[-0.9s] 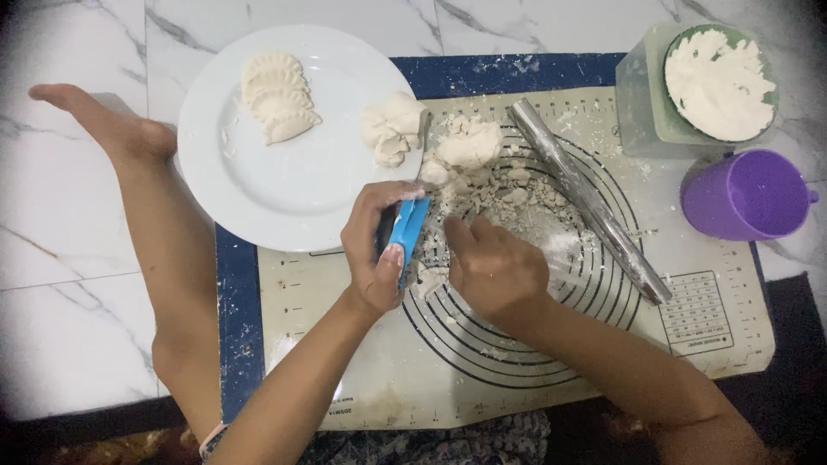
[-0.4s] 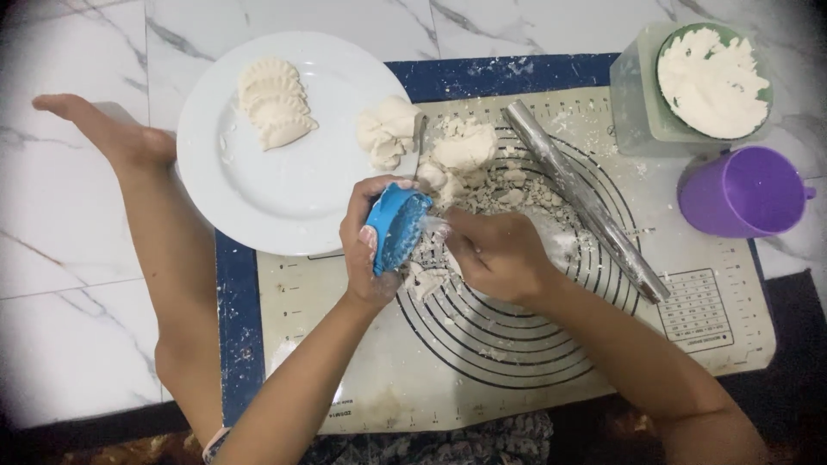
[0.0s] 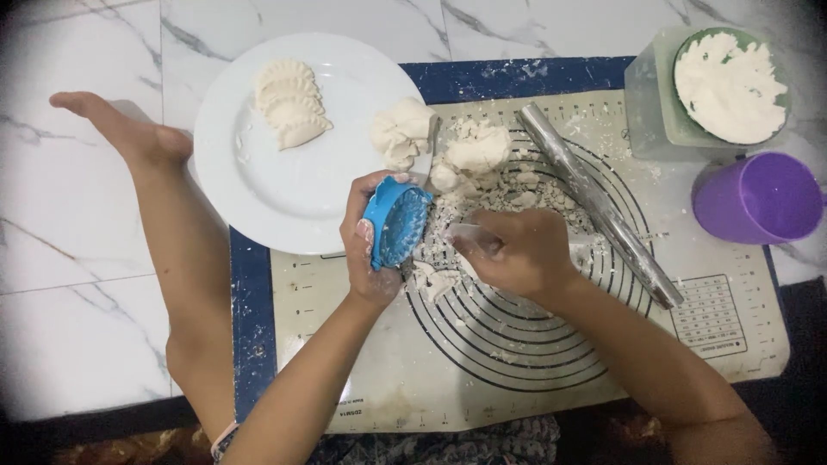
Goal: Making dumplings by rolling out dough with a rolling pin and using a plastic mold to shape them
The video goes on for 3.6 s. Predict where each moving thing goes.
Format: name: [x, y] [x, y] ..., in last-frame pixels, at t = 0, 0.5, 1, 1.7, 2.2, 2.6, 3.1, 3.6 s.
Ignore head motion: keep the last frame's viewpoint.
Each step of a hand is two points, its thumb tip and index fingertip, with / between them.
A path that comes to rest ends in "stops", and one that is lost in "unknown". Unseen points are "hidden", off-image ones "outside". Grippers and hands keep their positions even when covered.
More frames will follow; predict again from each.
blue plastic dumpling mold: [397, 223] [406, 227] [350, 185] [341, 175] stops
clear plastic knife: [473, 236] [462, 217] [533, 158] [545, 188] stops
left hand: [355, 225]/[389, 177] [369, 221]/[403, 178] [273, 183]/[333, 141] [371, 170]/[303, 131] [365, 168]/[321, 134] [365, 169]/[325, 137] [369, 171]/[331, 143] [368, 170]/[332, 143]
right hand: [460, 232]/[481, 238] [459, 226]/[472, 220] [523, 155]/[543, 154] [476, 275]/[462, 246] [477, 256]/[462, 240] [430, 286]/[417, 267] [426, 291]/[416, 273] [440, 267]/[418, 260]

